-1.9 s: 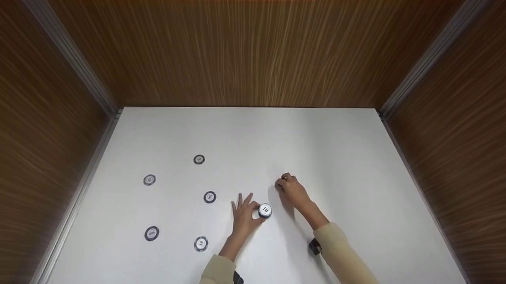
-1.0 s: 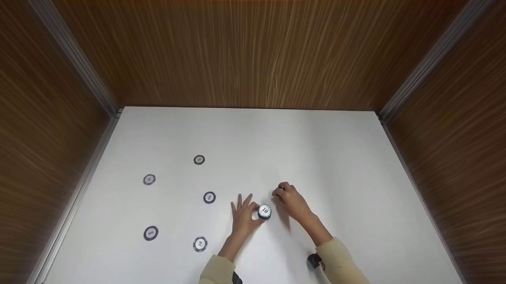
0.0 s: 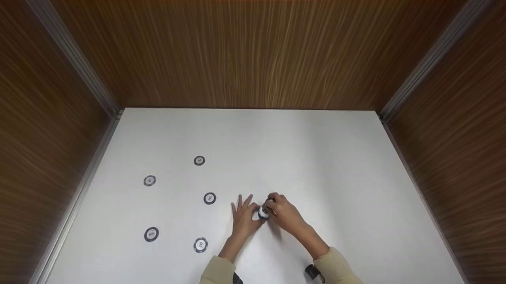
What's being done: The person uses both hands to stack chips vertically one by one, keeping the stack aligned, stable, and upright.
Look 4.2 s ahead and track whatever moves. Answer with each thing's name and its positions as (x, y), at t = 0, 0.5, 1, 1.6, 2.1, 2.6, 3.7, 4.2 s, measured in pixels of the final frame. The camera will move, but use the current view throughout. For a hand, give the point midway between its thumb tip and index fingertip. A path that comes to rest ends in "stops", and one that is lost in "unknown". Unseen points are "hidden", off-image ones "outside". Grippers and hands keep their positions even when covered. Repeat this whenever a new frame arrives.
green poker chip: (269, 201) (266, 205) (262, 207) (262, 208) stops
left hand: (268, 213) (268, 213) (266, 212) (266, 212) (265, 213) (267, 212) (266, 213) (248, 201)

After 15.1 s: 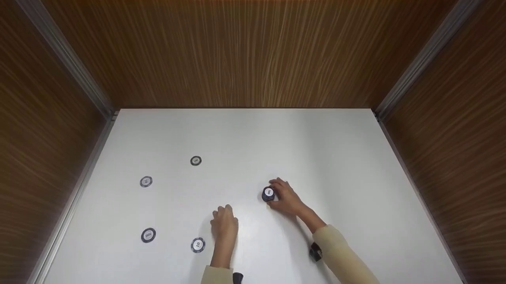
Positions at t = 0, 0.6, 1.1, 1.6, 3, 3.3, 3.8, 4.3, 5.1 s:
gray-blue poker chip: (198, 245) hidden hidden hidden hidden hidden hidden (210, 217) (231, 204)
left hand: (236, 211) (207, 231) (204, 233) (207, 229) (210, 230) (209, 230) (209, 225) (218, 217) (238, 203)

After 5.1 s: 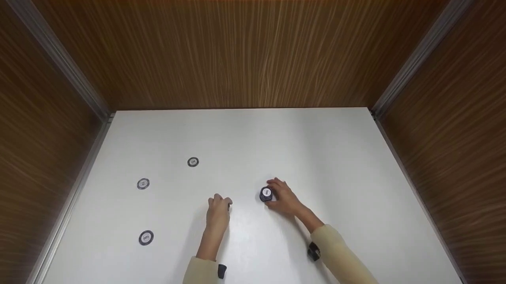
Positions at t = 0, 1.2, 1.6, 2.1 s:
gray-blue poker chip: (229, 205) (253, 189) (262, 187) hidden
left hand: (235, 204) (260, 189) (269, 187) unknown

